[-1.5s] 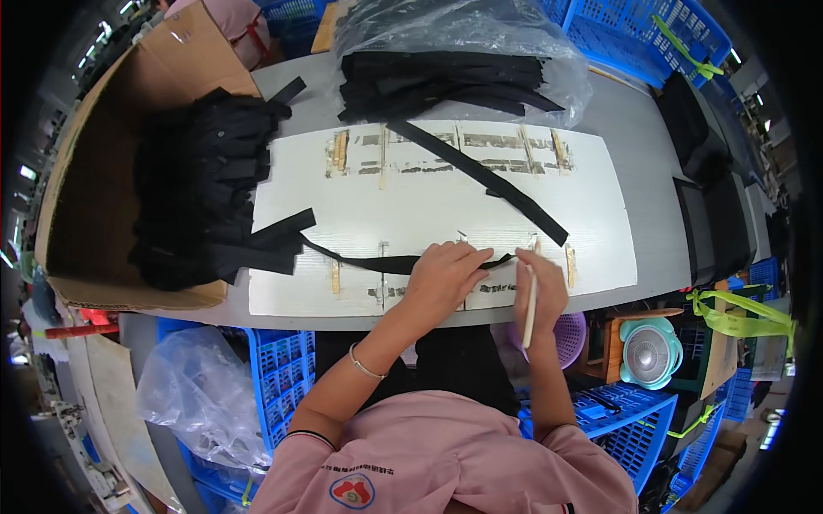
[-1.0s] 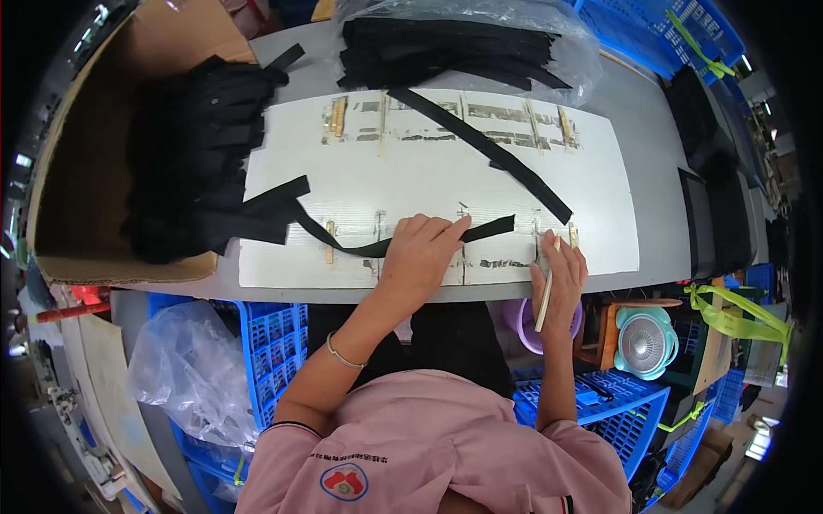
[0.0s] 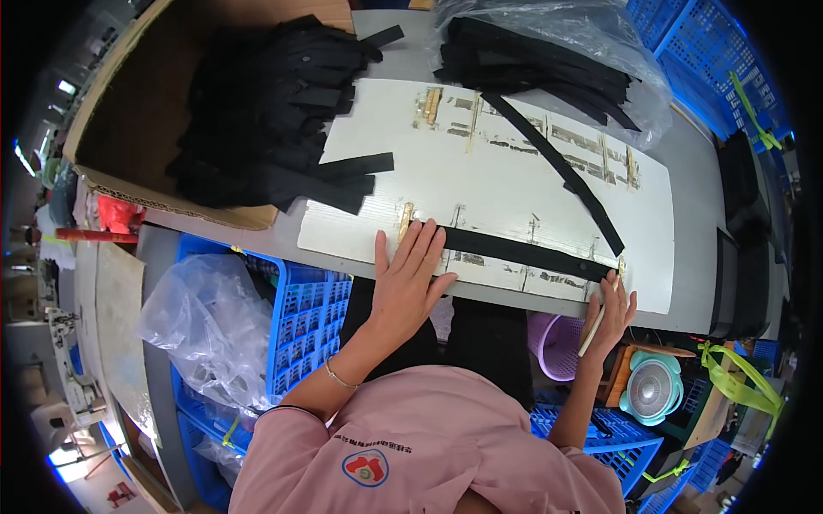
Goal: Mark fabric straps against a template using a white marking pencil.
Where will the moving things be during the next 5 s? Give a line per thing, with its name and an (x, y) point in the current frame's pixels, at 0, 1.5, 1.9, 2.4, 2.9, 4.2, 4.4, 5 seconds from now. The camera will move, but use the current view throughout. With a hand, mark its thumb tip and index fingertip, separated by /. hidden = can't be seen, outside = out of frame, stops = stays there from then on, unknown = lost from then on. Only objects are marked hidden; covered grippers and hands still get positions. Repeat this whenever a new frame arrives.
white marking pencil: (595, 324) (504, 238) (548, 254) (575, 256) (571, 259) (619, 276) (615, 273) (615, 283)
left hand: (450, 279)/(440, 234) (455, 278)/(444, 230) (454, 278)/(443, 232) (484, 291)/(480, 240) (506, 294)/(513, 259) (573, 276)/(578, 268) (571, 275)/(575, 265) (334, 225)/(351, 186)
right hand: (597, 293)/(603, 282) (467, 235)/(464, 241) (507, 245)/(497, 252) (548, 241)/(539, 247) (543, 247)/(536, 257) (600, 260)/(591, 263) (594, 265)/(587, 271) (588, 261)/(590, 259)

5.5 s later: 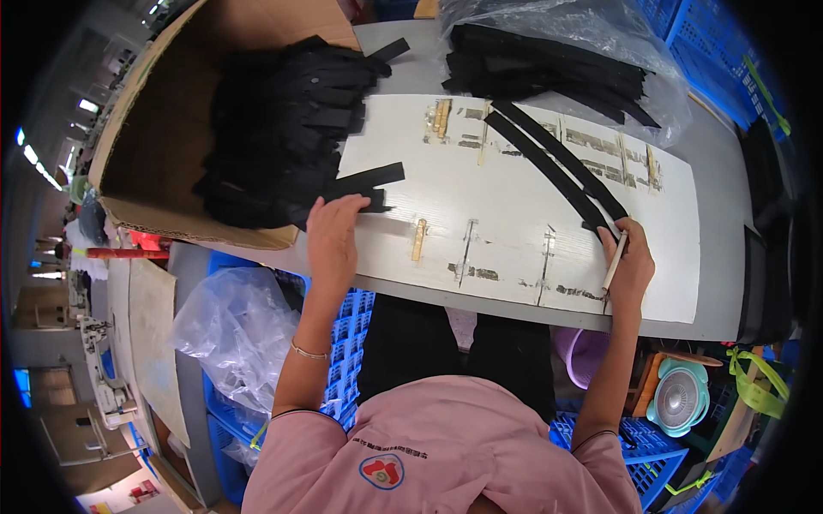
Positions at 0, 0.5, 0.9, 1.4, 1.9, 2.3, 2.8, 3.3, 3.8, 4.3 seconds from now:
white marking pencil: (615, 261) (597, 325) (610, 329) (646, 312) (637, 291) (638, 291) (644, 291) (597, 272) (589, 272) (584, 271)
black fabric strap: (347, 202) (500, 272) (529, 273) (539, 272) (534, 270) (535, 270) (536, 270) (530, 271) (526, 270) (523, 269)
left hand: (350, 217)/(359, 199) (563, 285)/(574, 273) (557, 296)/(571, 276) (557, 307)/(572, 275) (557, 307)/(571, 276) (557, 307)/(570, 275) (528, 308)/(539, 270) (518, 310)/(526, 270) stops
right hand: (601, 231)/(619, 225) (587, 293)/(596, 281) (602, 305)/(617, 290) (626, 281)/(621, 275) (616, 272)/(610, 274) (617, 277)/(608, 288) (623, 278)/(611, 291) (571, 255)/(561, 263) (562, 253)/(553, 261) (556, 264)/(551, 276)

